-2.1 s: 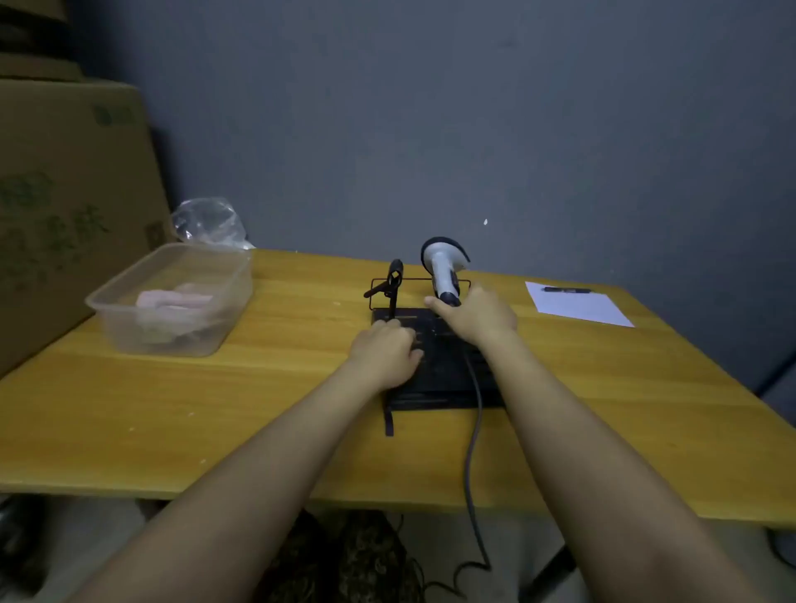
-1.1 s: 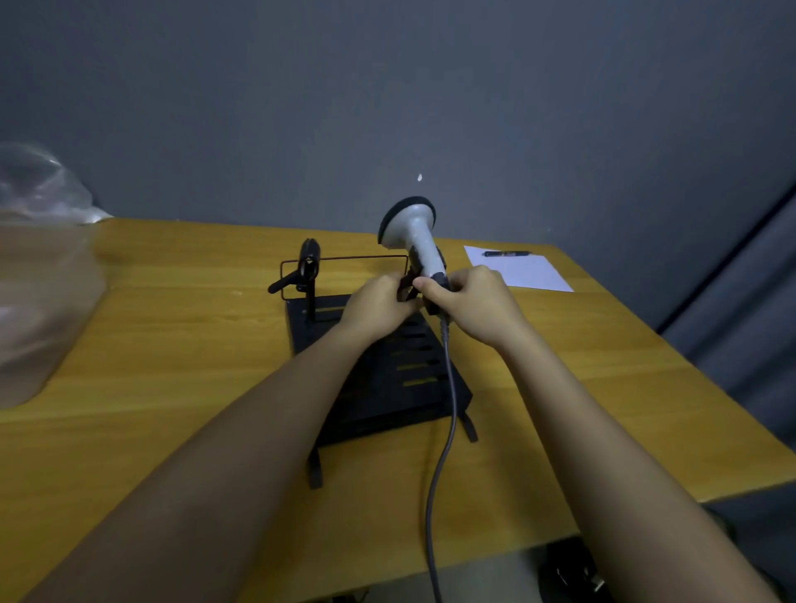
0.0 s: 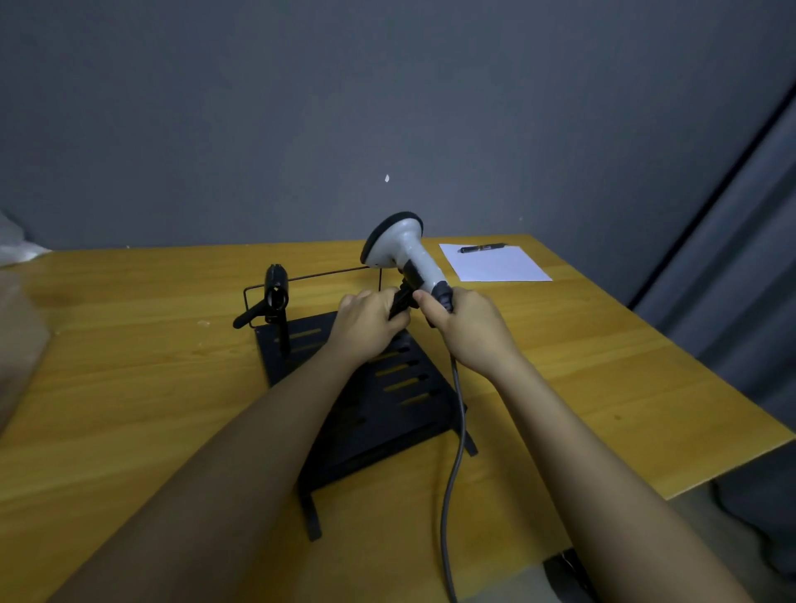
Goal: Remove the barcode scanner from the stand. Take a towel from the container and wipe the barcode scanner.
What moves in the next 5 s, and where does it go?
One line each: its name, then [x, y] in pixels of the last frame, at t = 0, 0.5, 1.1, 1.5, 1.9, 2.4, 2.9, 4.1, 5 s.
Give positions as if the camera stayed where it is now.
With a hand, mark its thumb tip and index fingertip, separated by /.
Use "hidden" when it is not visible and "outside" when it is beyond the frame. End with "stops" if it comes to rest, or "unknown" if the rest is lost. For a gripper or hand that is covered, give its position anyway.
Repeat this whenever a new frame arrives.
gray and black barcode scanner: [412, 255] [434, 226] [411, 241] [218, 308] [179, 321] [81, 335] outside outside [127, 408]
pink towel: outside outside outside outside outside outside outside outside [194, 464]
left hand: [404, 307]/[395, 314] [402, 308]/[387, 314] [362, 304]/[338, 256] [178, 376]/[174, 307] [167, 386]/[157, 323] [50, 396]/[57, 347] outside outside [116, 440]/[125, 412]
right hand: [417, 289]/[436, 319] [439, 270]/[449, 308] [432, 292]/[417, 338] [269, 379]/[266, 426] [218, 410]/[249, 472] [139, 395]/[180, 471] outside/[5, 412] outside/[60, 338] [178, 487]/[243, 478]

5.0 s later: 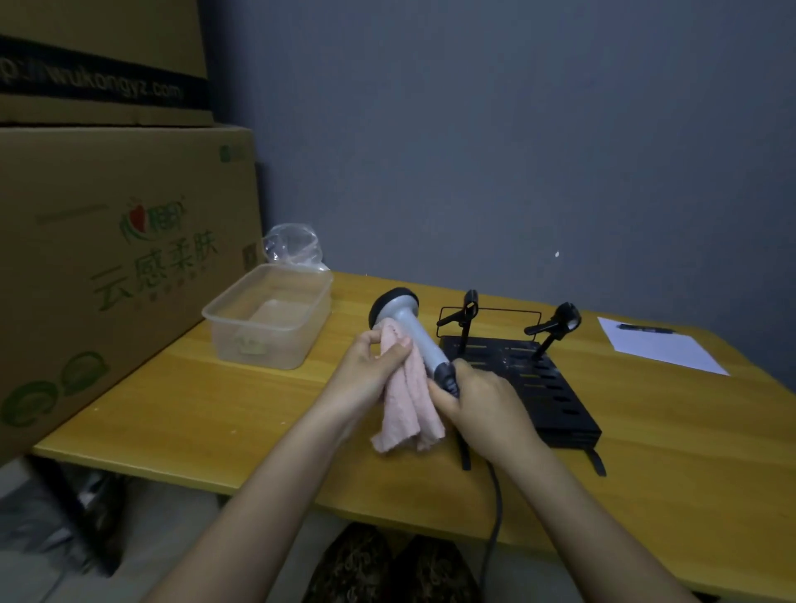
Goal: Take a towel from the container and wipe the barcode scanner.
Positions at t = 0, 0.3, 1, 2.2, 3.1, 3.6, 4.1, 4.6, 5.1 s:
gray and black barcode scanner: [410, 329] [404, 349] [412, 384] [418, 322] [378, 351] [353, 349] [421, 348] [439, 332] [462, 335]
pink towel: [405, 392] [394, 375] [380, 420] [431, 374] [395, 430] [399, 356] [445, 387] [469, 380] [476, 385]
left hand: [409, 338]/[403, 335] [404, 344]/[407, 346] [416, 353]/[410, 372] [420, 390]/[439, 349] [393, 350]/[393, 373] [359, 363]/[370, 368] [420, 366]/[436, 363] [438, 350]/[460, 351] [462, 351]/[478, 361]
right hand: [422, 375]/[448, 390] [413, 382]/[441, 388] [419, 405]/[448, 400] [453, 355]/[439, 396] [463, 341]/[446, 362] [413, 360]/[413, 351] [452, 381]/[429, 364] [475, 344]/[461, 315] [492, 400]/[466, 391]

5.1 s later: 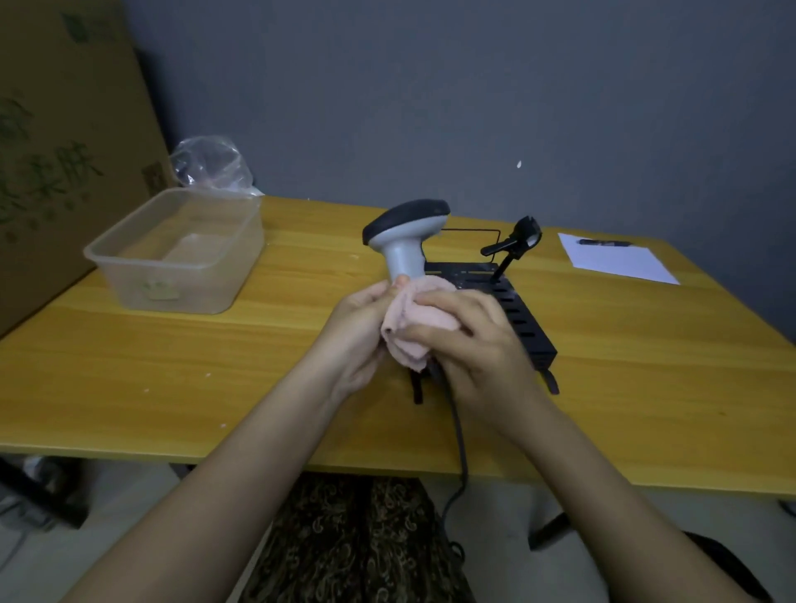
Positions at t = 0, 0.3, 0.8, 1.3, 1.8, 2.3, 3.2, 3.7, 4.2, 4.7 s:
gray and black barcode scanner: [405, 260] [410, 258] [409, 253] [411, 250] [407, 252] [409, 247] [432, 250] [434, 246] [438, 247] [441, 240]
pink towel: [417, 320] [470, 327] [485, 341] [472, 376] [468, 385] [439, 319] [500, 360] [474, 307] [474, 337] [497, 341]
left hand: [405, 278]/[424, 289] [413, 277]/[429, 283] [408, 272]/[428, 277] [411, 273]/[428, 274] [408, 268]/[429, 276] [448, 252]/[441, 280] [468, 261]/[462, 268] [465, 264]/[458, 270] [464, 266]/[449, 266] [470, 263]/[454, 261]
right hand: [440, 333]/[411, 325] [486, 331]/[450, 325] [504, 331]/[471, 318] [445, 325]/[453, 320] [452, 323]/[449, 307] [457, 325]/[441, 302] [519, 307]/[501, 292] [485, 321]/[476, 297] [494, 347]/[470, 330] [509, 344]/[490, 335]

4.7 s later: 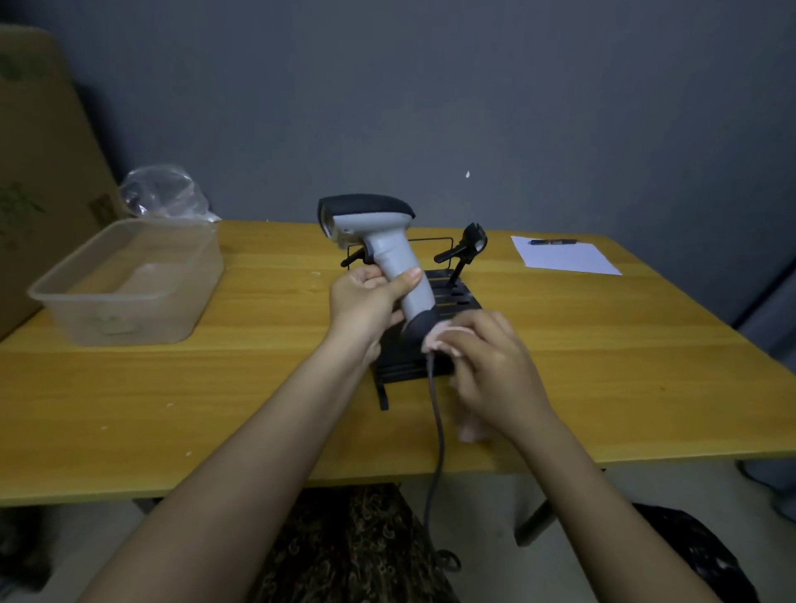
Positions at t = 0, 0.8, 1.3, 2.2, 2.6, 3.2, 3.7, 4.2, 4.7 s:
gray and black barcode scanner: [389, 251] [391, 262] [397, 261] [383, 253] [376, 257] [360, 255] [357, 244] [371, 265] [368, 271]
pink towel: [445, 341] [411, 340] [488, 372] [408, 328] [394, 297] [396, 350] [408, 386] [488, 325] [433, 226]
left hand: [418, 270]/[404, 269] [424, 280]/[407, 286] [424, 280]/[418, 282] [373, 254]/[412, 274] [364, 255]/[416, 266] [321, 239]/[382, 276] [336, 237]/[380, 272] [354, 254]/[385, 278] [347, 251]/[385, 290]
right hand: [462, 343]/[443, 336] [432, 350]/[415, 346] [474, 298]/[455, 301] [399, 334]/[384, 311] [398, 264]/[392, 245] [396, 331]/[374, 320] [406, 302]/[386, 307] [509, 261]/[497, 257] [448, 226]/[430, 223]

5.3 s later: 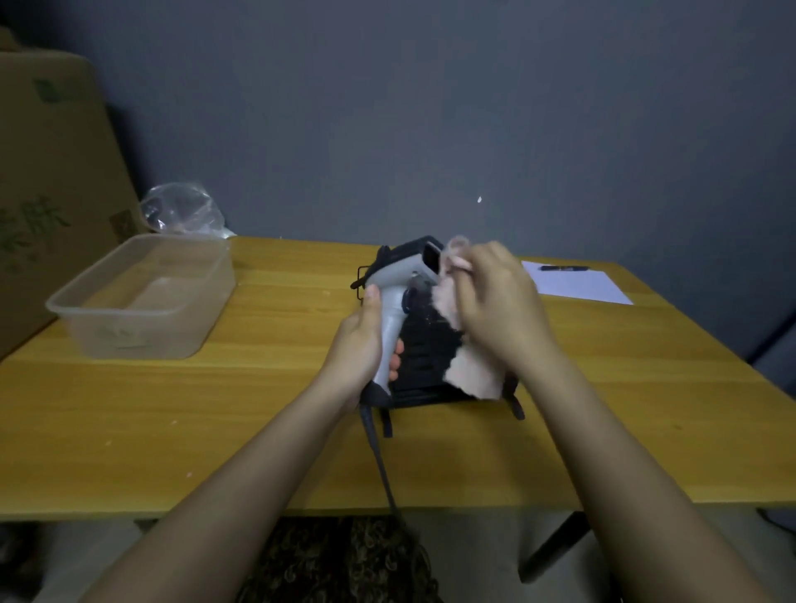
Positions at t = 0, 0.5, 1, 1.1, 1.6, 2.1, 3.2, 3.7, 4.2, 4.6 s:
gray and black barcode scanner: [392, 306] [400, 306] [418, 314] [416, 311] [412, 308] [396, 307] [406, 296] [403, 298] [391, 281] [403, 293]
pink towel: [460, 323] [496, 303] [477, 304] [501, 288] [475, 298] [431, 330] [454, 309] [453, 321] [460, 336] [493, 283]
left hand: [374, 283]/[402, 323] [381, 287]/[414, 328] [404, 284]/[427, 343] [401, 286]/[425, 342] [398, 282]/[417, 326] [381, 281]/[409, 309] [384, 271]/[408, 311] [386, 272]/[407, 305] [369, 260]/[404, 307] [386, 262]/[415, 306]
right hand: [470, 269]/[455, 263] [496, 265]/[485, 258] [485, 273]/[470, 235] [521, 270]/[504, 238] [470, 266]/[472, 256] [461, 282]/[450, 261] [481, 274]/[458, 251] [482, 273]/[462, 251] [475, 297]/[458, 282] [514, 256]/[497, 241]

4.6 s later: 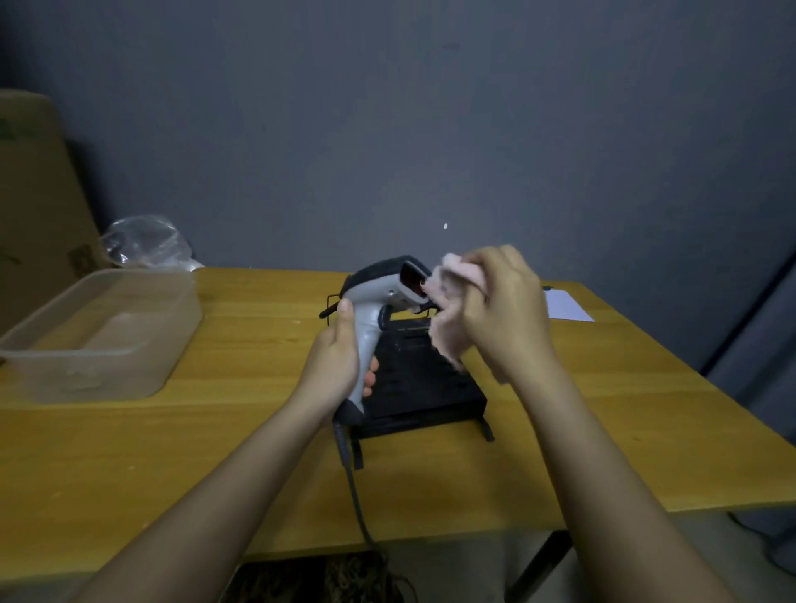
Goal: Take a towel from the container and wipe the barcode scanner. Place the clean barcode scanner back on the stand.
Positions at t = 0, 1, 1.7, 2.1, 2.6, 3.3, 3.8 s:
gray and black barcode scanner: [367, 321] [439, 295] [485, 242] [468, 243] [455, 266] [447, 278] [443, 274]
pink towel: [451, 308] [506, 415] [503, 361] [501, 344] [499, 362] [477, 373] [457, 379]
left hand: [349, 292]/[379, 333] [436, 318]/[442, 306] [453, 258]/[459, 260] [456, 321]/[448, 312] [449, 322]/[449, 315] [443, 319]/[442, 313] [439, 317]/[436, 310]
right hand: [469, 283]/[453, 269] [481, 325]/[493, 338] [480, 290]/[482, 307] [472, 285]/[475, 300] [470, 301]/[495, 315] [450, 309]/[469, 331] [433, 308]/[462, 335]

